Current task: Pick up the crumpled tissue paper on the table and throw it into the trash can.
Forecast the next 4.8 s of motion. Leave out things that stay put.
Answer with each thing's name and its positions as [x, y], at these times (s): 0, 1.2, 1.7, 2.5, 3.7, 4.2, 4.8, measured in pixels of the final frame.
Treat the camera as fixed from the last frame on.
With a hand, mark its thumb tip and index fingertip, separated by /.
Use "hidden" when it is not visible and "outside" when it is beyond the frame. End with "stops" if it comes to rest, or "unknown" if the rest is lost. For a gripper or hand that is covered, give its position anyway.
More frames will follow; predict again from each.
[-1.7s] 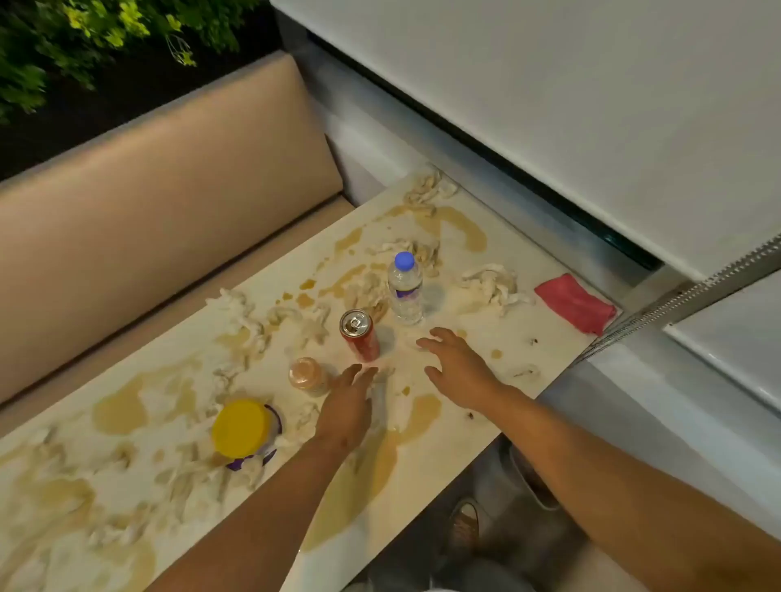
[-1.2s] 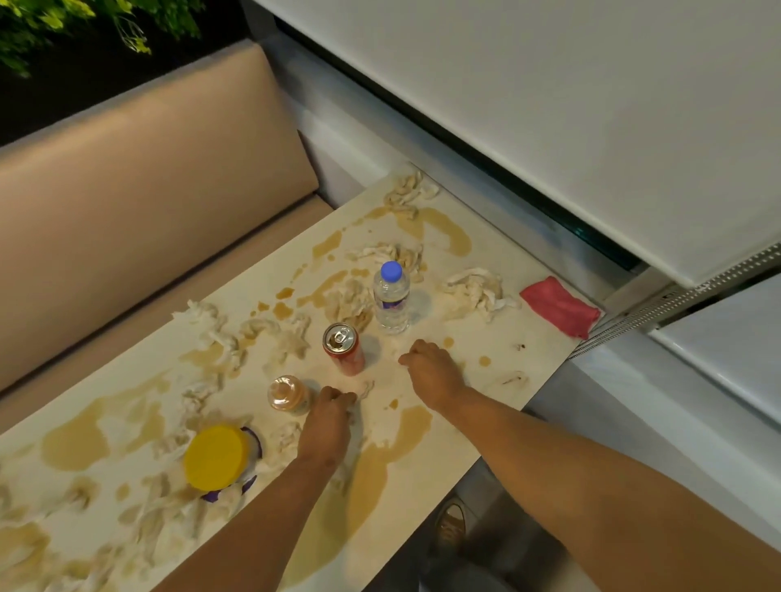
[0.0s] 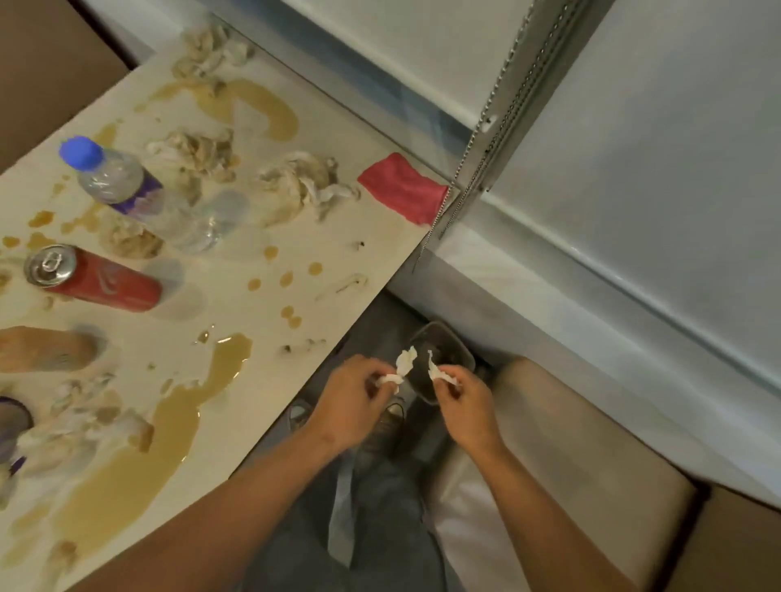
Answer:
crumpled white tissue: [276, 199] [276, 199] [276, 199] [276, 199] [276, 199] [289, 197] [288, 242]
large crumpled stained tissue: [304, 182] [304, 182] [304, 182] [304, 182] [301, 177] [279, 165] [295, 192]
left hand: [391, 384]/[394, 374] [428, 365]/[427, 354] [344, 342]/[346, 332] [286, 225]/[278, 200] [243, 240]/[264, 222] [262, 170]/[282, 195] [223, 208]/[246, 217]
right hand: [437, 379]/[435, 371] [459, 372]/[455, 364] [416, 337]/[409, 324] [336, 249]/[331, 239] [313, 192]/[313, 186] [287, 205]/[280, 176] [283, 211]/[285, 193]

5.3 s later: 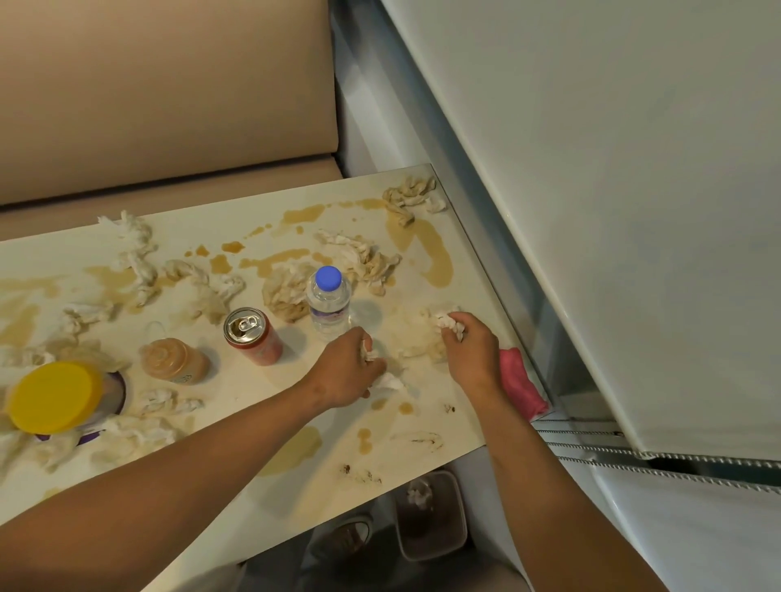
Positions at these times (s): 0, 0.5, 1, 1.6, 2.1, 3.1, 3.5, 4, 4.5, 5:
crumpled white tissue: [383, 373] [383, 353] [413, 399] [450, 539] [430, 531] hidden hidden hidden hidden hidden
large crumpled stained tissue: [441, 327] [452, 324] [485, 423] [488, 589] [455, 564] hidden hidden hidden hidden hidden
twisted white tissue strip: hidden [418, 354] [418, 354] [418, 354] [418, 354] [418, 354] [418, 354] [396, 346] [402, 347] [408, 372]
left hand: [383, 358]/[367, 355] [384, 356]/[379, 351] [402, 421]/[428, 407] [461, 559]/[470, 546] [444, 536]/[440, 527] [431, 490]/[434, 469] [377, 429]/[382, 410] [403, 363]/[414, 342] [374, 214]/[378, 202] [334, 243]/[343, 234]
right hand: [448, 330]/[449, 317] [458, 326]/[460, 302] [494, 439]/[506, 401] outside/[504, 576] [459, 569]/[463, 556] [481, 524]/[481, 500] [428, 396]/[446, 368] [388, 357]/[399, 346] [401, 346]/[393, 335] [401, 370]/[392, 358]

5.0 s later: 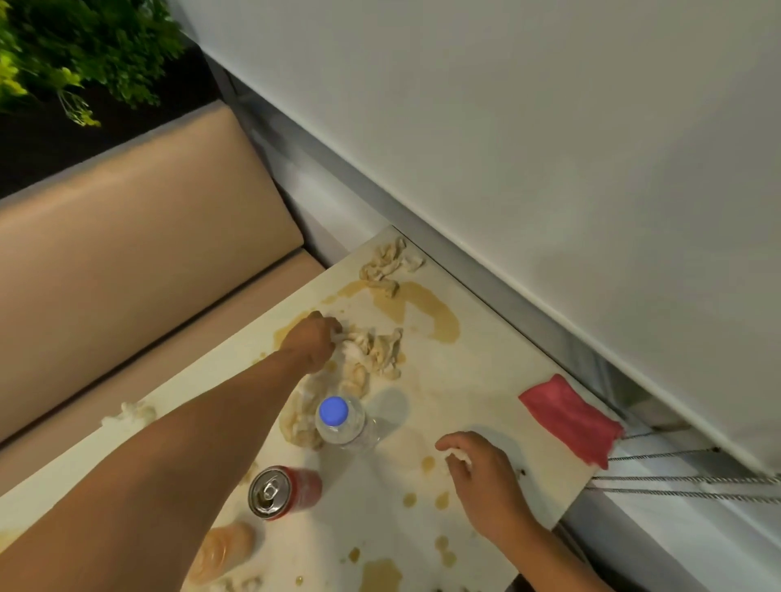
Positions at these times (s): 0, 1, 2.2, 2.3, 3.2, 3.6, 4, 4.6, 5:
twisted white tissue strip: [458, 454] [505, 442] outside outside hidden hidden hidden hidden hidden
thin crumpled tissue piece: [345, 334] [370, 324] outside outside hidden hidden hidden hidden hidden
left hand: [331, 345]/[336, 330] [352, 304]/[350, 310] outside outside outside [439, 476]/[447, 473] [356, 313]/[361, 306] [365, 284]/[368, 259] [358, 280]/[365, 273]
right hand: [449, 457]/[434, 449] [489, 439]/[474, 430] outside outside outside [542, 505]/[531, 485] [427, 362]/[420, 344] [405, 302]/[403, 288] [400, 281]/[395, 271]

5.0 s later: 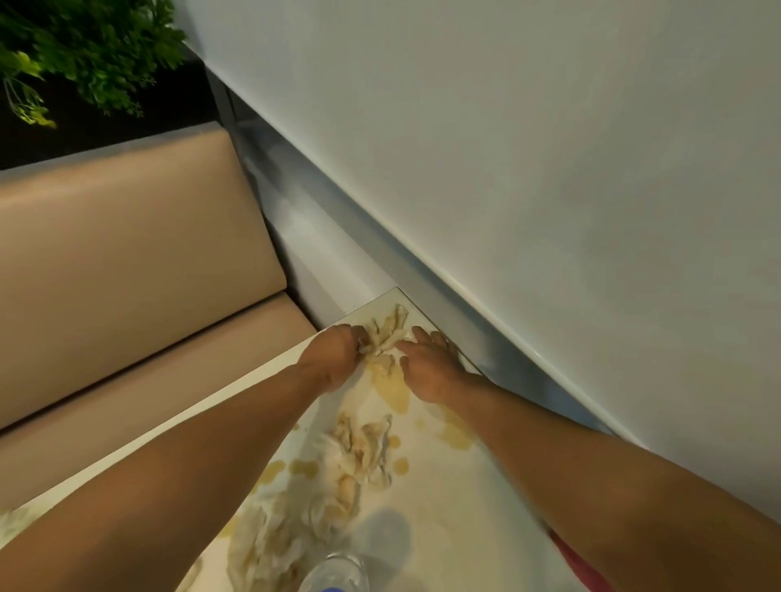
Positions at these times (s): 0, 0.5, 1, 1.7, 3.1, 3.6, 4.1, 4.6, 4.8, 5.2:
brown-stained tissue piece: [381, 334] [363, 340] [372, 380] outside outside hidden hidden hidden hidden hidden
small crumpled white tissue: [411, 341] [404, 348] [454, 441] outside outside hidden hidden hidden hidden hidden
narrow stained tissue piece: [384, 361] [384, 361] [384, 361] [384, 361] [384, 361] [384, 361] [384, 361] [384, 361] [384, 361] [370, 340]
left hand: [355, 353]/[364, 344] [342, 335]/[346, 335] [373, 364]/[373, 372] outside outside outside outside [370, 436]/[373, 418] [350, 396]/[354, 363] [363, 377]/[366, 351]
right hand: [407, 361]/[399, 346] [424, 368]/[419, 358] [467, 447]/[444, 424] outside outside outside outside [471, 577]/[453, 541] [429, 521]/[419, 493] [392, 481]/[381, 462]

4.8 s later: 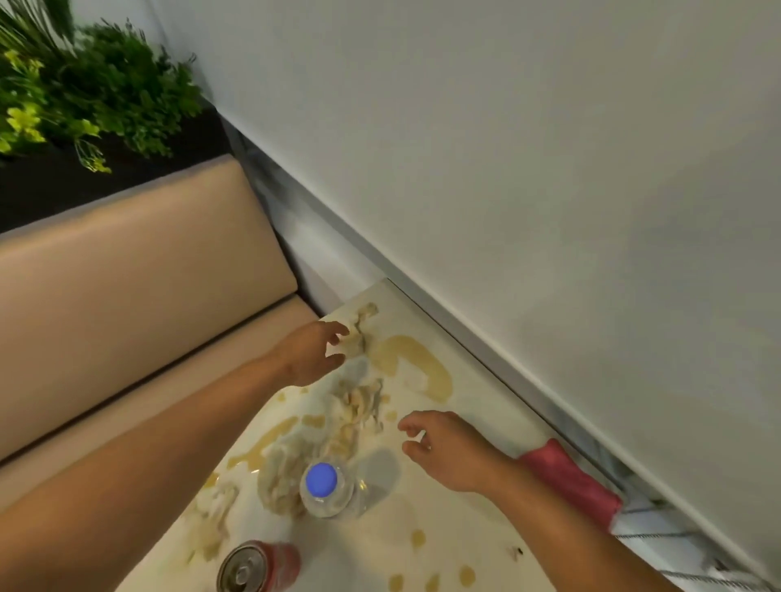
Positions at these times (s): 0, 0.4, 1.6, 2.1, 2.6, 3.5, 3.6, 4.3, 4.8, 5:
narrow stained tissue piece: [360, 328] [364, 320] [318, 354] [359, 393] outside outside outside outside hidden hidden
crumpled stained tissue wad: [362, 404] [364, 405] [354, 385] [406, 431] outside outside outside hidden hidden hidden
left hand: [342, 357]/[346, 333] [358, 349]/[361, 330] [316, 355]/[315, 355] [373, 401]/[370, 399] outside outside outside outside outside outside
right hand: [404, 441]/[398, 425] [379, 421]/[372, 410] [361, 373]/[374, 392] [418, 427]/[417, 440] outside outside outside outside outside outside

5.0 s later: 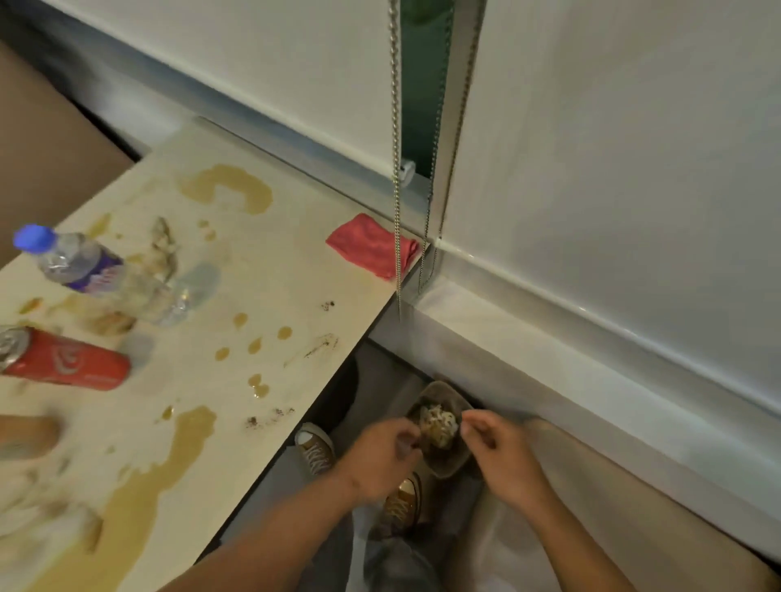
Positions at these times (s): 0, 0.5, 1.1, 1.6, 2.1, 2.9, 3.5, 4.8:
crumpled off-white tissue piece: [162, 237] [162, 237] [162, 237] [162, 237] [152, 247] [75, 203] [56, 138] [425, 424]
crumpled yellowish tissue piece: [161, 264] [161, 264] [161, 264] [161, 264] [159, 268] [195, 252] [188, 223] [459, 436]
left hand: [420, 455]/[428, 442] [234, 432]/[242, 413] outside [106, 227]/[122, 210] [130, 246]/[149, 239] [65, 205]/[58, 199] [42, 147]/[28, 139] [422, 423]/[423, 416]
right hand: [461, 431]/[458, 418] [352, 379]/[345, 361] [133, 209]/[128, 199] [155, 247]/[160, 239] [168, 274]/[151, 269] [196, 243]/[196, 234] [195, 211]/[186, 214] [468, 448]/[465, 442]

